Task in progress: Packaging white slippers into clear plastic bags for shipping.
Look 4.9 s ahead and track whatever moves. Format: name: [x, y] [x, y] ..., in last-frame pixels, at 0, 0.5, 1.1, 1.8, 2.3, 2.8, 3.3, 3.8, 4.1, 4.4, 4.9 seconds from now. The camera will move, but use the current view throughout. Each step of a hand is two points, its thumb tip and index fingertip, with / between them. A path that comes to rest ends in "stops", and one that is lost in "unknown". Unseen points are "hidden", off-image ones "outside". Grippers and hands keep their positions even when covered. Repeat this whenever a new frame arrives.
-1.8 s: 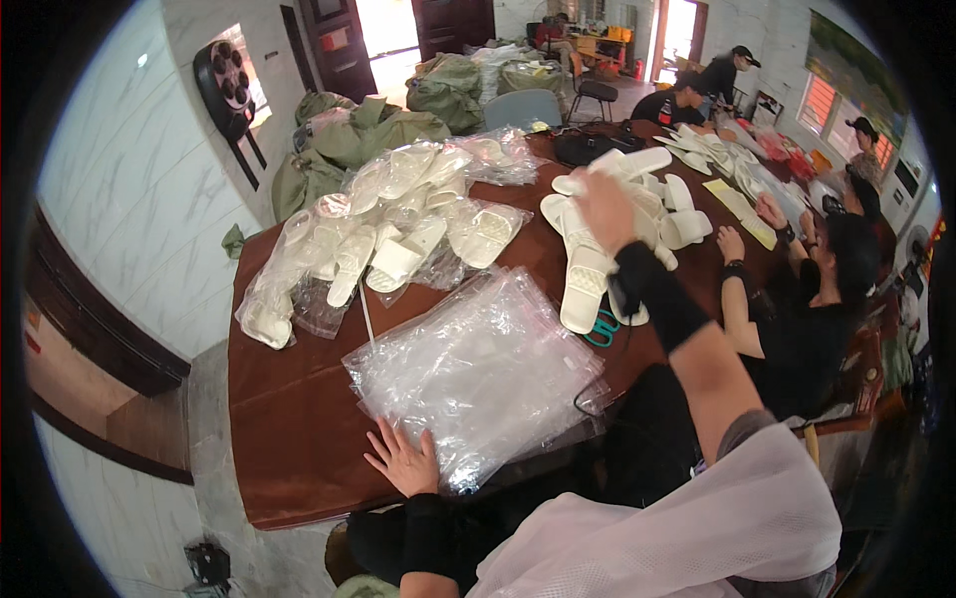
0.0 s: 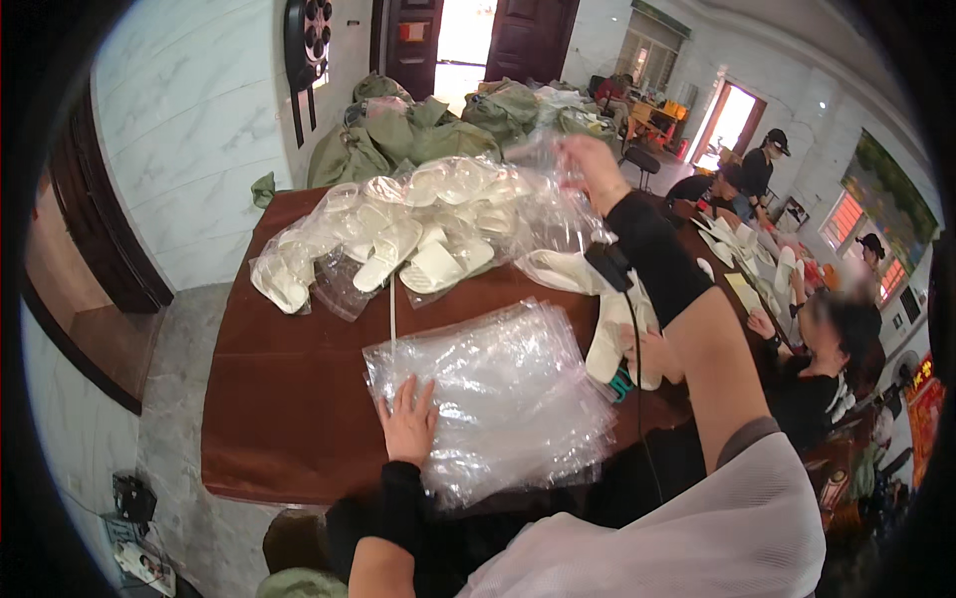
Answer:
pair of white slippers: [547, 227] [497, 370] [514, 373] [513, 377] [515, 377] [513, 380] [513, 393] [513, 391] [518, 389] [491, 406] [491, 412]
clear plastic bag: [551, 205] [516, 363] [519, 371] [519, 375] [524, 374] [519, 379] [520, 394] [511, 388] [516, 389] [497, 403] [497, 413]
left hand: [438, 413]/[434, 385] [446, 403]/[447, 376] [450, 400]/[448, 372] [442, 404]/[444, 373] [444, 402]/[447, 372] [441, 405]/[447, 373] [445, 404]/[446, 372] [404, 340]/[401, 337] [445, 432]/[431, 391] [433, 438]/[422, 397] [440, 418]/[426, 387]
right hand: [568, 140]/[555, 143] [626, 324]/[622, 322] [573, 364]/[576, 358] [600, 360]/[599, 354] [604, 350]/[593, 339] [557, 369]/[556, 371] [560, 381]/[546, 379] [558, 389]/[543, 377] [564, 387]/[551, 376] [548, 392]/[531, 378] [533, 399]/[521, 388]

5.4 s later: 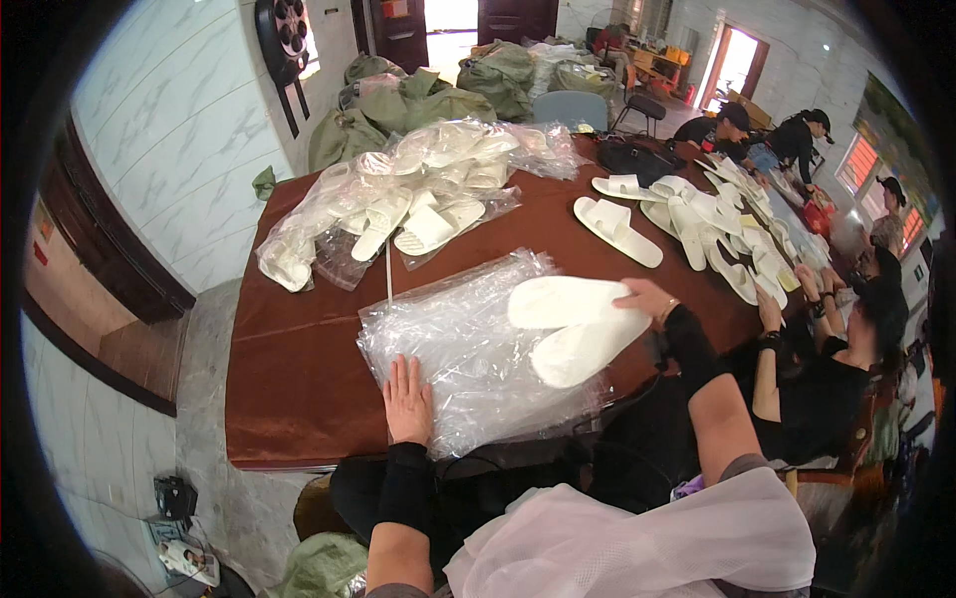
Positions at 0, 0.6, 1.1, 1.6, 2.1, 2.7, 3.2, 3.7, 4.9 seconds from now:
pair of white slippers: [581, 324] [475, 367] [628, 217] [648, 241] stops
white slipper: [433, 220] [433, 220] [433, 220] [433, 220] [423, 208] [442, 257] [423, 273] [442, 353] [460, 350]
white slipper: [441, 227] [441, 227] [441, 227] [441, 227] [420, 216] [468, 279] [484, 285] [471, 391] [490, 398]
clear plastic bag: [453, 223] [453, 223] [453, 223] [453, 223] [431, 208] [463, 262] [460, 279] [479, 373] [481, 376]
right hand: [614, 302]/[612, 296] [517, 352]/[515, 341] [653, 244]/[654, 242] [442, 253]/[437, 250] [451, 215]/[442, 213] [465, 259]/[476, 258] [511, 241]/[507, 252] [563, 307]/[559, 306] [528, 341]/[529, 343]

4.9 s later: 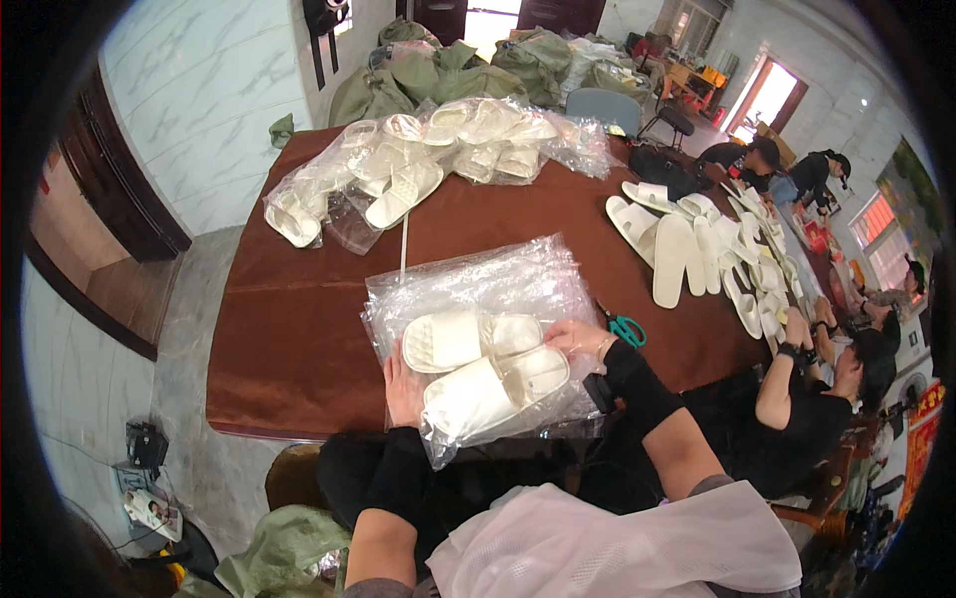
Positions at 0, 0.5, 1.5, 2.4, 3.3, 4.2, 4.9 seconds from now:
teal-handled scissors: [621, 327] [621, 327] [621, 327] [621, 327] [621, 327] [621, 334] [652, 368]
white slipper: [471, 338] [451, 342] [468, 324] [474, 323] [468, 285] [514, 335] [514, 335]
white slipper: [494, 392] [486, 391] [496, 378] [487, 373] [435, 391] [490, 384] [485, 390]
clear plastic bag: [496, 371] [484, 370] [496, 366] [489, 353] [579, 376] stops
left hand: [443, 374]/[425, 340] [435, 374]/[422, 346] [416, 369]/[401, 343] [414, 368]/[401, 342] [418, 377]/[399, 357] [405, 365]/[399, 340] [517, 391]/[508, 378]
right hand: [543, 339]/[543, 341] [516, 336]/[514, 332] [542, 324]/[539, 304] [492, 340]/[483, 328] [469, 346]/[459, 325] [624, 348]/[620, 323] [647, 358]/[643, 350]

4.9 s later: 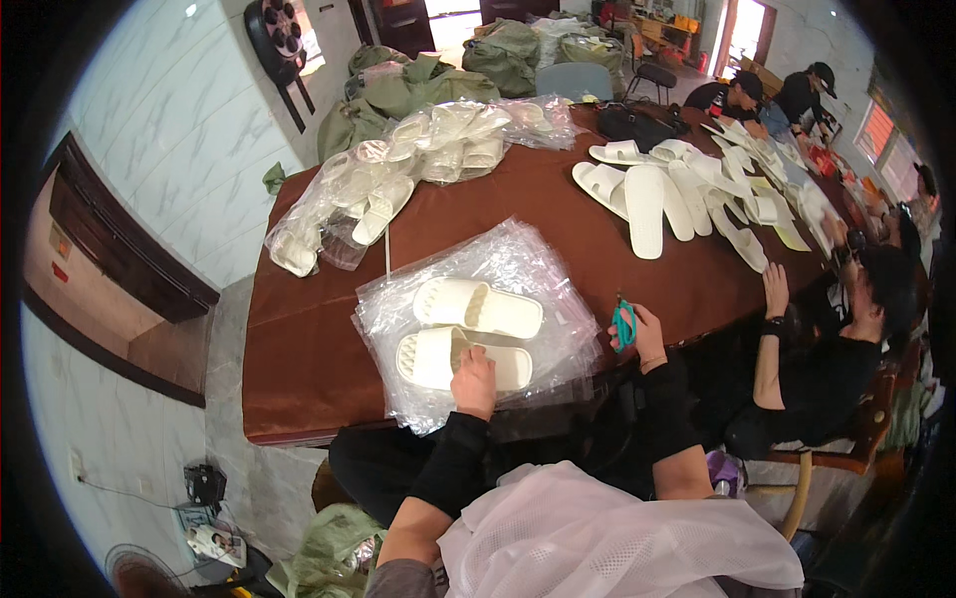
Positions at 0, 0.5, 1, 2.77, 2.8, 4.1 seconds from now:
teal-handled scissors: [623, 318] [524, 341] [528, 309] [585, 300] stops
white slipper: [478, 308] [478, 308] [478, 308] [486, 368] [502, 369] [461, 320]
white slipper: [462, 363] [463, 365] [463, 365] [427, 362] [429, 358] [435, 303]
left hand: [493, 361]/[482, 350] [467, 338]/[477, 340] [435, 345]/[454, 349] [444, 368]/[430, 337] [443, 367]/[429, 336] [427, 354]/[400, 323]
right hand: [620, 310]/[619, 303] [528, 358]/[521, 321] [535, 321]/[536, 299] [508, 372]/[514, 361] [516, 377]/[521, 362] [487, 312]/[488, 301]

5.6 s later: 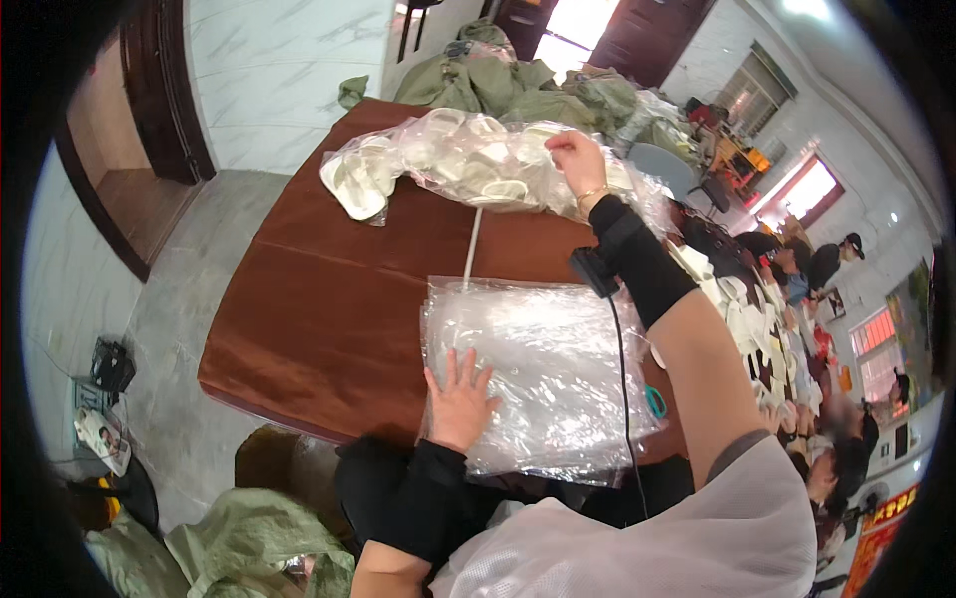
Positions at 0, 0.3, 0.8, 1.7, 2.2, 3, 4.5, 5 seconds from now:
white slipper: [493, 182] [581, 262] [522, 359] [515, 391] [521, 394] [512, 385] [522, 397] [673, 375]
white slipper: [515, 173] [500, 297] [595, 350] [567, 364] [571, 366] [558, 346] [545, 342] [703, 353]
clear plastic bag: [505, 175] [533, 211] [577, 339] [539, 377] [541, 381] [533, 372] [537, 378] [530, 368]
left hand: [502, 400]/[493, 366] [491, 395]/[484, 360] [487, 394]/[482, 357] [483, 394]/[479, 354] [479, 390]/[477, 353] [483, 393]/[481, 354] [494, 372]/[499, 340] [482, 385]/[481, 349]
right hand: [553, 150]/[547, 147] [586, 92]/[564, 79] [717, 292]/[718, 294] [633, 410]/[623, 412] [645, 428]/[632, 416] [553, 391]/[541, 361] [552, 379]/[547, 377] [690, 365]/[688, 362]

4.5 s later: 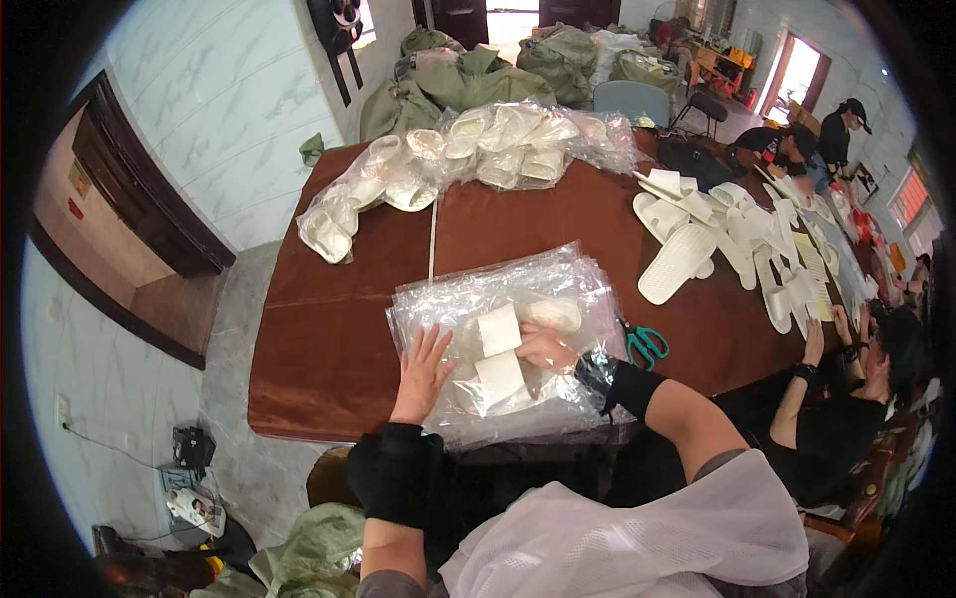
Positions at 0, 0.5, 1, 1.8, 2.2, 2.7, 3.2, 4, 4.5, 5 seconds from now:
teal-handled scissors: [642, 342] [642, 342] [642, 342] [641, 347] [599, 386] [535, 396] [628, 325] stops
white slipper: hidden hidden hidden hidden hidden hidden hidden [523, 371] [488, 410] [479, 405]
white slipper: hidden hidden hidden hidden hidden hidden hidden [473, 391] [457, 388] [451, 385]
white slipper: [505, 380] [642, 319] [470, 378] [474, 392] [474, 392] [474, 392] [474, 392] hidden hidden hidden
white slipper: [517, 323] [677, 285] [521, 342] [520, 351] [520, 351] [520, 351] [520, 351] hidden hidden hidden
left hand: [447, 365]/[443, 337] [452, 378]/[441, 348] [441, 383]/[432, 356] [507, 412]/[504, 385] [518, 406]/[516, 397] [510, 405]/[515, 400] [275, 462]/[280, 449] [424, 378]/[420, 361] [417, 369]/[417, 354] [375, 361]/[371, 354]
right hand: [523, 356]/[519, 355] [656, 303]/[654, 300] [504, 364]/[495, 360] [644, 363]/[655, 340] [605, 407]/[609, 370] [547, 409]/[542, 380] [622, 328]/[630, 312] [532, 364]/[529, 358] [500, 419]/[494, 399] [500, 429]/[498, 408]

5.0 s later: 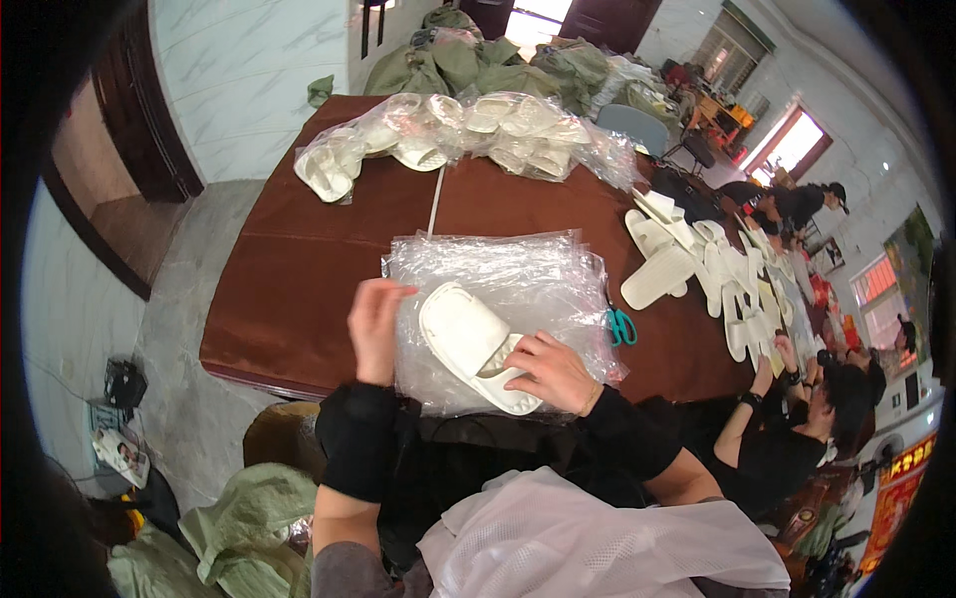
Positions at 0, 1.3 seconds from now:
left hand: [394, 292]/[391, 284] [455, 312]/[450, 286]
right hand: [511, 386]/[513, 365] [513, 167]/[507, 153]

